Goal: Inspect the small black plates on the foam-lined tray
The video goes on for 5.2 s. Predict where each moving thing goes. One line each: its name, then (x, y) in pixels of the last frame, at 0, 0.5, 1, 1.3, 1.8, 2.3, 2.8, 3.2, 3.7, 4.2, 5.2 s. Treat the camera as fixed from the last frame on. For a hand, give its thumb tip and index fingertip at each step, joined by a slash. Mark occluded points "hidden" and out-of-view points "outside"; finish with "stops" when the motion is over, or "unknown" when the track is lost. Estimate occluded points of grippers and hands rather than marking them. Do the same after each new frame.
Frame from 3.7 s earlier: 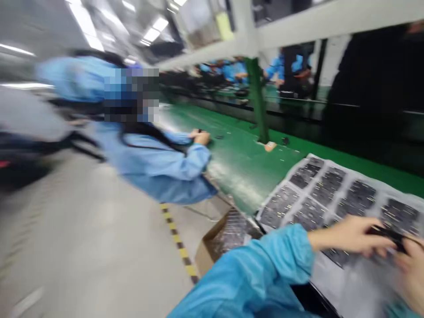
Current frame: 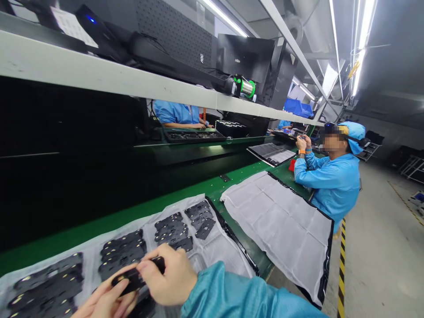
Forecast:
small black plate: (138, 276) (139, 277) (140, 276) (141, 275) (137, 273) (139, 273) (135, 278) (138, 274) (138, 269) (155, 253) (135, 276)
right hand: (139, 269)/(140, 265) (142, 267)/(142, 264) (143, 265)/(142, 262) (145, 262)/(143, 264) (143, 261)/(145, 264) (143, 262)/(145, 264) (142, 263)/(141, 265) (140, 266)/(141, 264) (144, 259)/(146, 260) (159, 241)/(163, 242) (138, 264)/(144, 263)

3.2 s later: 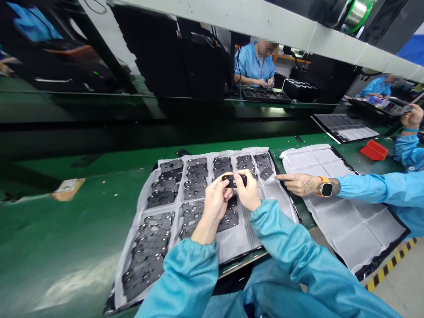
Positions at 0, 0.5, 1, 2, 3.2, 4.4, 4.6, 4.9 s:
small black plate: (234, 180) (234, 178) (242, 173) (233, 181) (213, 239) (204, 226) hidden hidden
left hand: (230, 181)/(232, 175) (229, 182)/(233, 171) (227, 184)/(232, 175) (227, 177)/(229, 175) (202, 235)/(201, 231) (218, 225)/(208, 210) (225, 230)/(213, 207) (227, 228)/(218, 209)
right hand: (236, 176)/(235, 176) (238, 174)/(237, 175) (245, 167)/(245, 169) (235, 175)/(236, 176) (220, 205)/(223, 198) (234, 204)/(231, 207) (236, 203)/(231, 208) (242, 199)/(237, 207)

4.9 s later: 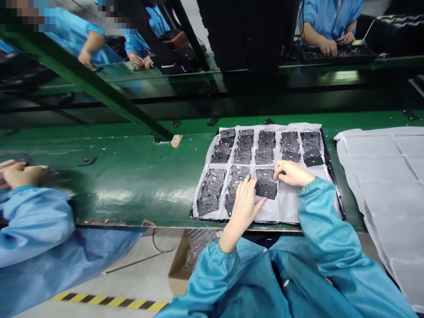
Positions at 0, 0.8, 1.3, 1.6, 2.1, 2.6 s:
left hand: (263, 196)/(258, 178) (264, 200)/(263, 193) (263, 199)/(262, 193) (260, 198)/(262, 194) (257, 196)/(261, 194) (255, 190)/(258, 185)
right hand: (281, 175)/(274, 181) (271, 189)/(272, 184) (265, 183)/(264, 185) (267, 179)/(262, 179) (269, 163)/(264, 164) (273, 162)/(266, 163)

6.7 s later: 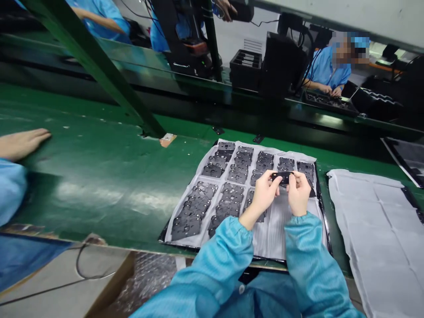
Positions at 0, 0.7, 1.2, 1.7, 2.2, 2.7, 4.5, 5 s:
left hand: (282, 177)/(280, 176) (279, 175)/(277, 175) (280, 174)/(277, 175) (280, 176)/(282, 172) (273, 174)/(277, 172) (274, 175)/(277, 171) unknown

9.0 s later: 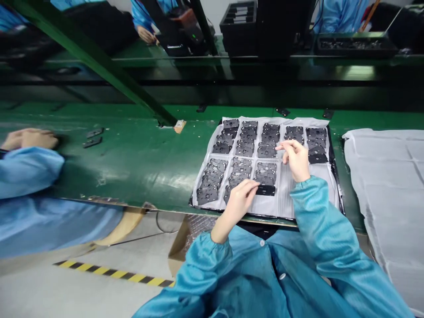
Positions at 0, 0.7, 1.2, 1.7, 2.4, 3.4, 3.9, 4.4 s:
small black plate: (264, 189) (236, 198) (237, 195) (237, 195) (237, 195) (237, 195) hidden hidden
left hand: (256, 190)/(261, 187) (230, 206)/(234, 193) (226, 194)/(233, 183) (244, 196)/(242, 183) (241, 196)/(239, 186) (233, 197)/(234, 185) (284, 118)/(288, 114) (306, 122)/(307, 114)
right hand: (284, 143)/(281, 146) (274, 151)/(272, 152) (274, 151)/(271, 153) (266, 157)/(267, 155) (247, 184)/(247, 187) (258, 164)/(253, 162) (262, 164)/(260, 166) (270, 163)/(275, 162)

